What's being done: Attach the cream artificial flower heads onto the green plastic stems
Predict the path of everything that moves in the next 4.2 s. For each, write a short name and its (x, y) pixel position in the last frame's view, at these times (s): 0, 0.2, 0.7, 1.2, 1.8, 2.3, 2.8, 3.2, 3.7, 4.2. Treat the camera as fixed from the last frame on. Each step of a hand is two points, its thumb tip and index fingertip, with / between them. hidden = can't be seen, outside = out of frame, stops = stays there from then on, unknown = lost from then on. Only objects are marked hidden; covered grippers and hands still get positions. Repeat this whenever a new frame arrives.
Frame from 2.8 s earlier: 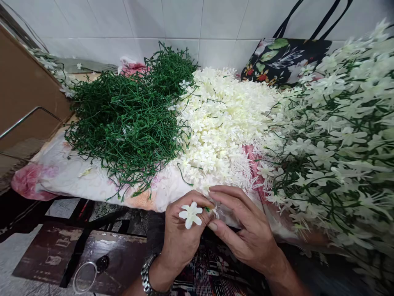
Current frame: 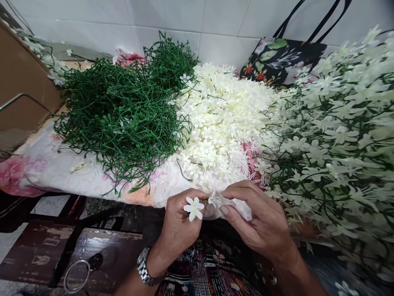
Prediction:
green plastic stem with cream flowers: (196, 208) (199, 210) (202, 210) (203, 209) (162, 192) (162, 185) (172, 181) (187, 193) (181, 190) (195, 194)
left hand: (202, 201)/(211, 208) (203, 204)/(214, 209) (203, 203)/(211, 210) (201, 204)/(209, 213) (184, 190)/(176, 187) (170, 181)/(174, 178) (180, 178)/(184, 175) (202, 193)/(207, 196) (194, 187)/(196, 188) (207, 191)/(206, 194)
right hand: (224, 202)/(222, 197) (223, 202)/(215, 208) (217, 197)/(213, 205) (216, 198)/(213, 204) (211, 182)/(203, 183) (194, 177)/(191, 187) (221, 192)/(209, 200) (224, 201)/(211, 210) (259, 187)/(246, 187) (240, 177)/(238, 188)

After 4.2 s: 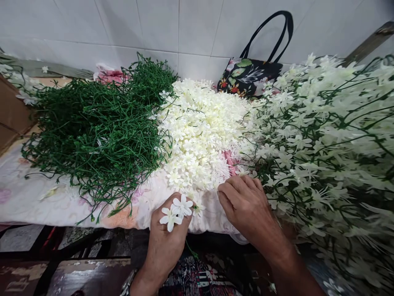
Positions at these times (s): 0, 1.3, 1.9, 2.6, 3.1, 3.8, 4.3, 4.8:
green plastic stem with cream flowers: (179, 211) (177, 226) (178, 223) (161, 219) (197, 219) (167, 210) (165, 214) (166, 220)
thin white plastic stamen: hidden (206, 214) (200, 213) (207, 199) (210, 203) (196, 211) hidden hidden
left hand: (191, 207)/(190, 210) (198, 221)/(199, 234) (194, 218)/(182, 236) (176, 209)/(176, 223) (187, 219)/(198, 223) (193, 210)/(187, 205) (192, 213)/(184, 208) (187, 215)/(188, 214)
right hand: (223, 188)/(221, 199) (204, 217)/(204, 223) (203, 215)/(200, 222) (209, 201)/(204, 203) (214, 203)/(210, 208) (201, 214)/(194, 213) (197, 218)/(189, 218) (195, 216)/(187, 215)

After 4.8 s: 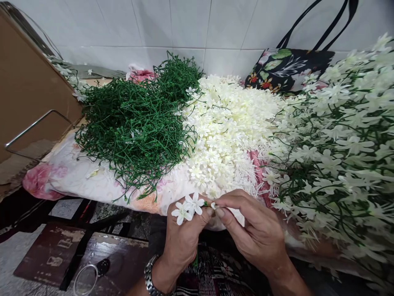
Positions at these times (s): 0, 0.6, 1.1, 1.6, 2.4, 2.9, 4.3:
green plastic stem with cream flowers: (190, 208) (198, 212) (198, 214) (200, 210) (197, 208) (199, 208) (205, 214)
left hand: (212, 206)/(212, 206) (216, 216)/(209, 223) (213, 212)/(211, 225) (211, 208)/(202, 223) (211, 208)/(202, 218) (210, 208)/(200, 220) (209, 212)/(200, 225)
right hand: (219, 209)/(213, 206) (222, 209)/(222, 216) (227, 210)/(224, 217) (223, 206)/(223, 216) (220, 203)/(219, 210) (220, 202)/(218, 211) (224, 207)/(221, 213)

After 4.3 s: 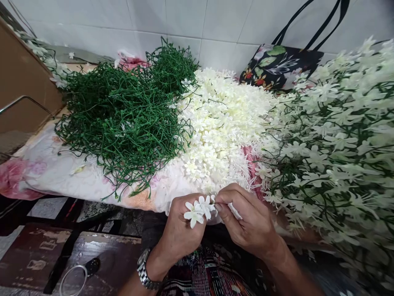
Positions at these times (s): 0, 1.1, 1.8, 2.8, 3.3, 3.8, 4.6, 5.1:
green plastic stem with cream flowers: (201, 210) (189, 212) (200, 216) (203, 206) (177, 191) (186, 202) (187, 193) (190, 197)
left hand: (205, 208)/(196, 221) (202, 208)/(200, 223) (204, 209)/(201, 228) (208, 204)/(208, 217) (195, 190)/(190, 203) (211, 205)/(207, 202) (203, 189)/(198, 195) (208, 195)/(195, 186)
right hand: (219, 202)/(217, 209) (227, 210)/(224, 207) (221, 204)/(221, 208) (219, 197)/(217, 204) (207, 231)/(199, 228) (219, 214)/(208, 217) (254, 185)/(251, 196) (239, 198)/(231, 203)

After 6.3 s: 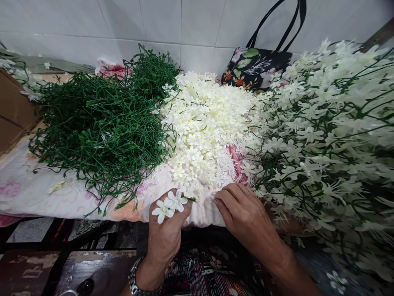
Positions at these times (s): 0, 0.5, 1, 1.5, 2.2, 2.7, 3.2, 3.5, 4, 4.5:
green plastic stem with cream flowers: (171, 206) (185, 200) (201, 199) (172, 194) (178, 203) (179, 204) (177, 205) (177, 202) (181, 206) (181, 202)
cream flower head: hidden hidden hidden (196, 202) (199, 199) (208, 204) (210, 206) (208, 206) (206, 206) (203, 202)
thin white plastic stamen: (212, 197) (215, 194) (219, 191) (208, 204) (203, 200) hidden hidden hidden hidden hidden
left hand: (192, 201)/(182, 206) (190, 200)/(191, 209) (189, 202)/(202, 203) (198, 196)/(191, 197) (201, 202)/(197, 200) (200, 202)/(197, 204) (198, 203)/(192, 205) (199, 200)/(196, 197) (193, 204)/(188, 199) (194, 202)/(196, 201)
right hand: (222, 197)/(218, 204) (225, 194)/(220, 204) (228, 193)/(220, 197) (218, 205)/(212, 212) (209, 205)/(204, 215) (214, 201)/(206, 199) (218, 206)/(215, 212) (218, 206)/(212, 213) (214, 205)/(207, 208) (212, 203)/(209, 205)

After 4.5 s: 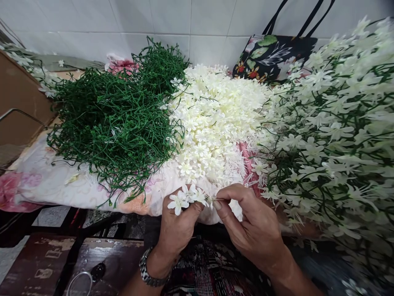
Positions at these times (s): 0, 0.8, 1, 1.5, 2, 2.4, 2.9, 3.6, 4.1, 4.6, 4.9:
green plastic stem with cream flowers: (188, 198) (186, 200) (188, 201) (187, 199) (189, 198) (185, 198) (187, 203) (188, 200) (189, 199) (176, 197) (181, 199)
cream flower head: (211, 200) (207, 199) (205, 199) (202, 195) (203, 196) (201, 196) (204, 203) (203, 200) (203, 198) (193, 198) (201, 202)
left hand: (201, 199)/(203, 198) (200, 201)/(198, 200) (199, 200)/(199, 201) (196, 197)/(206, 200) (199, 198)/(203, 206) (198, 200)/(202, 206) (196, 204)/(204, 207) (199, 201)/(199, 212) (202, 201)/(199, 214) (195, 200)/(185, 200) (199, 203)/(184, 214)
right hand: (220, 201)/(217, 203) (216, 200)/(211, 207) (216, 198)/(210, 206) (212, 194)/(207, 202) (213, 194)/(210, 201) (213, 197)/(210, 202) (216, 199)/(212, 209) (214, 194)/(210, 204) (213, 195)/(207, 202) (222, 204)/(216, 196) (213, 206)/(204, 208)

